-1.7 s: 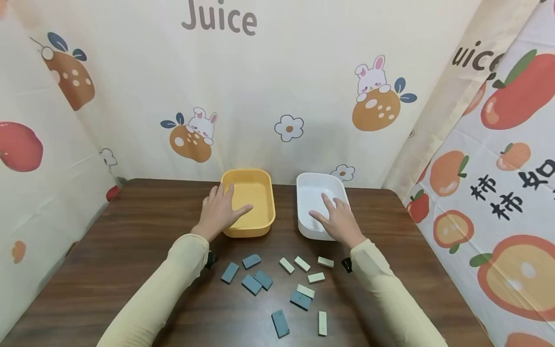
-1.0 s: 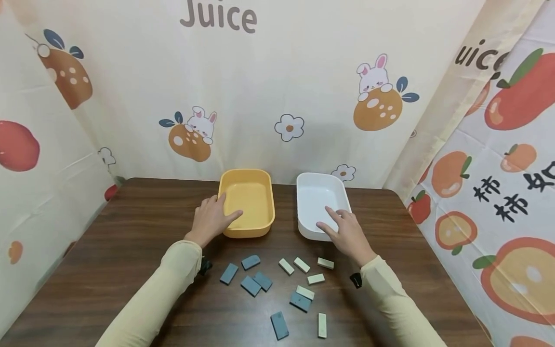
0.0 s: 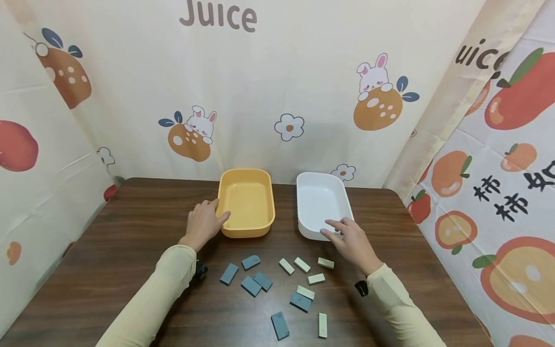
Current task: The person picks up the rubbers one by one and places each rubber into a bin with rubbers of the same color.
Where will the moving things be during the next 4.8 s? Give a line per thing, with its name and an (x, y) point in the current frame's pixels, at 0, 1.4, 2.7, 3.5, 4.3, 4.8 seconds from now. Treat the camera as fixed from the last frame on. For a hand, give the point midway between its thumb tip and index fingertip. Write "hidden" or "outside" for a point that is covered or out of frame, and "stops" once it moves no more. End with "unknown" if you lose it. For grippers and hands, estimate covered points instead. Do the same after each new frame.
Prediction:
pale green rubber: (325, 262) (325, 262) (324, 261) (328, 253) (331, 232) (330, 222)
right hand: (324, 229) (325, 255) (325, 264) (327, 256) (330, 235) (329, 224)

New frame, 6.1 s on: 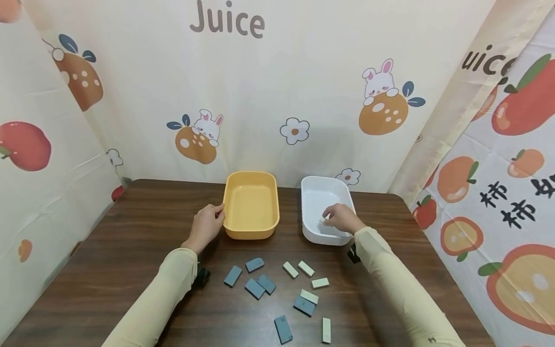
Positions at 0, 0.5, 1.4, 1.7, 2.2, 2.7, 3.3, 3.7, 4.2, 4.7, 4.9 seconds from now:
right hand: (325, 223) (319, 224) (317, 228) (318, 223) (321, 215) (331, 214) (343, 215) (352, 216) (360, 218) (361, 225) (361, 227)

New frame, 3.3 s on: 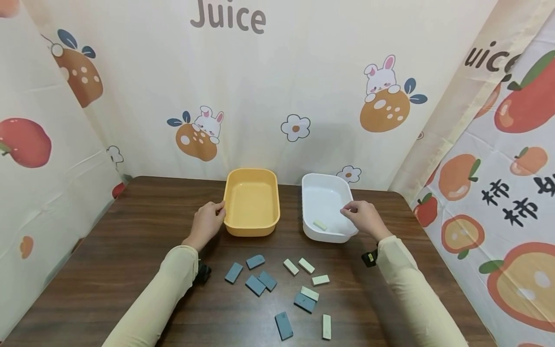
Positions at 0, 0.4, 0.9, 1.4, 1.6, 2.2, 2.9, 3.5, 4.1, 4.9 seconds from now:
left hand: (223, 206) (223, 206) (223, 206) (223, 206) (223, 206) (222, 206) (221, 208) (222, 210) (228, 213) (237, 219)
right hand: (344, 212) (353, 214) (361, 216) (362, 223) stops

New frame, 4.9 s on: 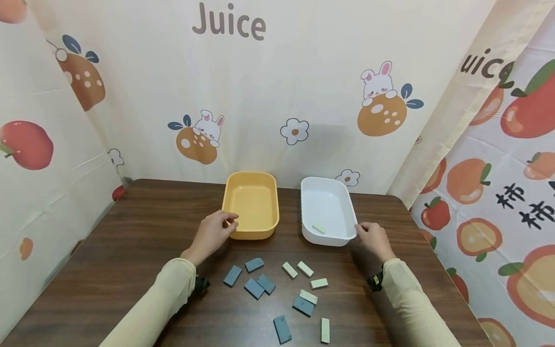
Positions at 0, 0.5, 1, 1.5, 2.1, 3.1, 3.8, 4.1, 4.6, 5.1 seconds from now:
blue-grey rubber: (254, 264) (254, 264) (254, 264) (254, 264) (254, 264) (256, 262) (255, 262) (254, 260) (254, 248) (252, 235)
left hand: (236, 221) (241, 225) (246, 233) (251, 245) (257, 258) (262, 268) (259, 267) (257, 264) (257, 252) (256, 239)

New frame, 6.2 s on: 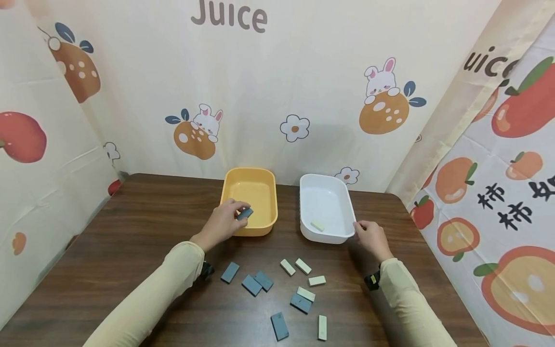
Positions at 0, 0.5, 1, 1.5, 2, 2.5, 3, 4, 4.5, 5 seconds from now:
left hand: (248, 215) (246, 218) (246, 218) (247, 222) (245, 223) (246, 217) (240, 212) (227, 209) (223, 210) (221, 211)

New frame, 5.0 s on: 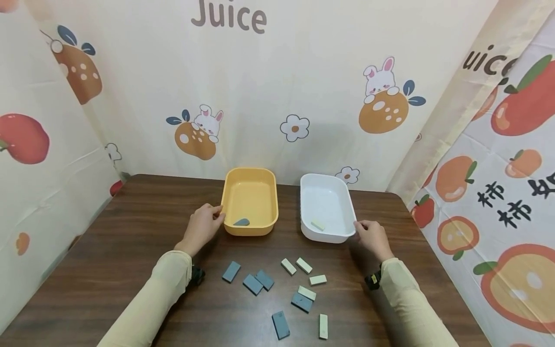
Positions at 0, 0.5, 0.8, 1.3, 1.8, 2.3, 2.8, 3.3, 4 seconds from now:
right hand: (356, 226) (363, 222) (354, 227) (336, 244) (324, 262) (318, 274) (316, 281) stops

